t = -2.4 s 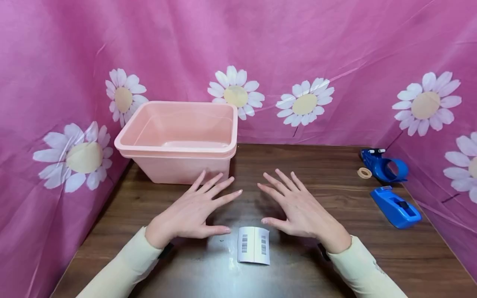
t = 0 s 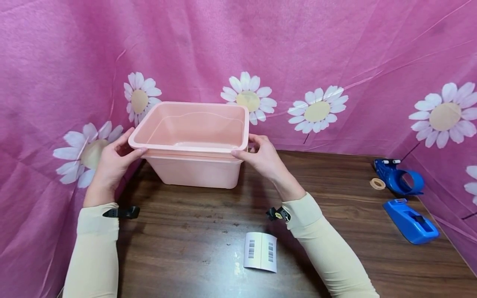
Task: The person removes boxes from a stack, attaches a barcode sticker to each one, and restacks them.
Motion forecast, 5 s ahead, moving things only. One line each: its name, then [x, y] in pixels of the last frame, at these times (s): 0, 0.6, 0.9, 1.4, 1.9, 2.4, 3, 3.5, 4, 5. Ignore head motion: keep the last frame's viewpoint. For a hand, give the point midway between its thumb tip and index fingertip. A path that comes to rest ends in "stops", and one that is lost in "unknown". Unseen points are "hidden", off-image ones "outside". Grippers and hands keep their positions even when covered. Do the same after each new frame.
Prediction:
pink plastic bin: [192, 136] [191, 134] [191, 133] [191, 133] [191, 132] [190, 132] [190, 129] [188, 121] [183, 111] [192, 93]
left hand: [141, 138] [139, 136] [139, 135] [139, 134] [140, 134] [149, 143] stops
right hand: [242, 144] [244, 137] [244, 134] [245, 135] [245, 129] [248, 127] [246, 123] [250, 111] [248, 96] [272, 80]

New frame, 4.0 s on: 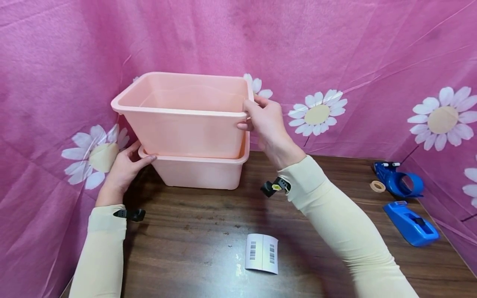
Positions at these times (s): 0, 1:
pink plastic bin: [186, 113] [195, 96]
right hand: [249, 99] [272, 84]

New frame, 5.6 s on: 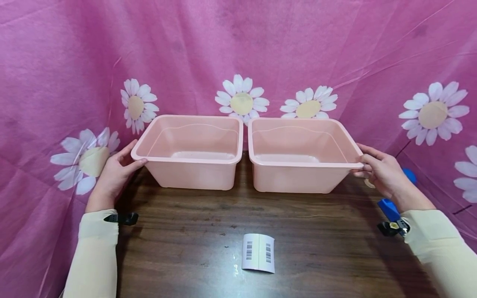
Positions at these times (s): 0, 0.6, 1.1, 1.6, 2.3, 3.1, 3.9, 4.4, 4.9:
barcode label backing sheet: [259, 252] [259, 252] [259, 252] [259, 252] [260, 262] [258, 260] [258, 160] stops
white barcode sticker: [268, 253] [268, 253] [268, 253] [268, 253] [269, 256] [264, 249] [257, 149] stops
left hand: [142, 150] [142, 150] [156, 189] [225, 228] [254, 254] [251, 253] [242, 166] stops
right hand: [363, 151] [369, 152] [370, 179] [323, 239] [270, 294] [275, 275] [279, 166] [280, 167] [281, 162]

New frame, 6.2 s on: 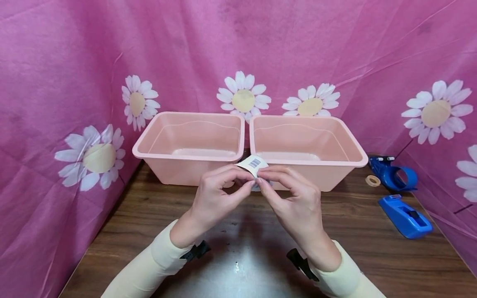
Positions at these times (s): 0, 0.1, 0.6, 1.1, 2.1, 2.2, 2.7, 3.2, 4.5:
barcode label backing sheet: [254, 171] [255, 171] [258, 177] [262, 180] [255, 165] [255, 165] [251, 173] [259, 239] [269, 242]
white barcode sticker: [253, 164] [254, 164] [259, 168] [270, 167] [286, 152] [288, 150] [297, 148] [311, 153] [274, 164]
left hand: [259, 184] [259, 184] [256, 183] [253, 182] [242, 169] [242, 168] [238, 172] [253, 233] [287, 173]
right hand: [262, 178] [263, 178] [275, 174] [289, 163] [311, 148] [315, 147] [326, 144] [339, 148] [294, 168]

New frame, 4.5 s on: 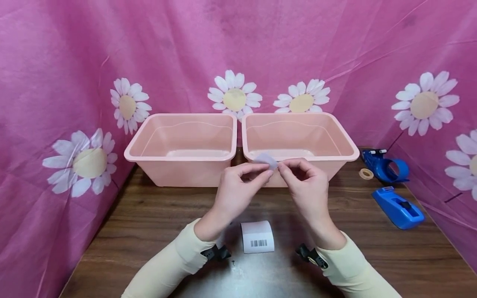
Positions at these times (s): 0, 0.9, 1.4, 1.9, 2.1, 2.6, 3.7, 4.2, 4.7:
white barcode sticker: [265, 161] [270, 160] [265, 167] [260, 168] [259, 166] [245, 172] [182, 171] stops
left hand: [277, 170] [265, 171] [256, 176] [252, 171] [249, 168] [235, 176] [180, 178] [181, 175] [178, 172]
right hand: [285, 165] [273, 172] [286, 162] [281, 170] [279, 171] [262, 176] [193, 180] [196, 178] [198, 178]

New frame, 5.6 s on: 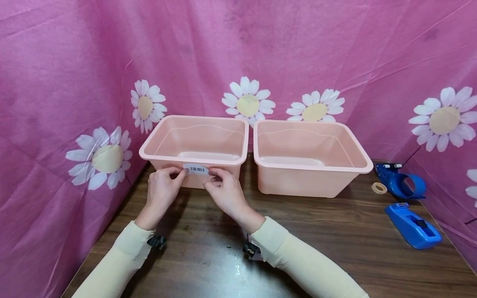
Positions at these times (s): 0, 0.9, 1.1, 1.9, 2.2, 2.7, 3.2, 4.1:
left hand: [188, 171] [197, 172] [192, 173] [195, 173] [197, 173] [196, 175] [227, 195] [251, 250]
right hand: [209, 177] [208, 176] [212, 178] [204, 177] [204, 176] [208, 176] [225, 186] [286, 240]

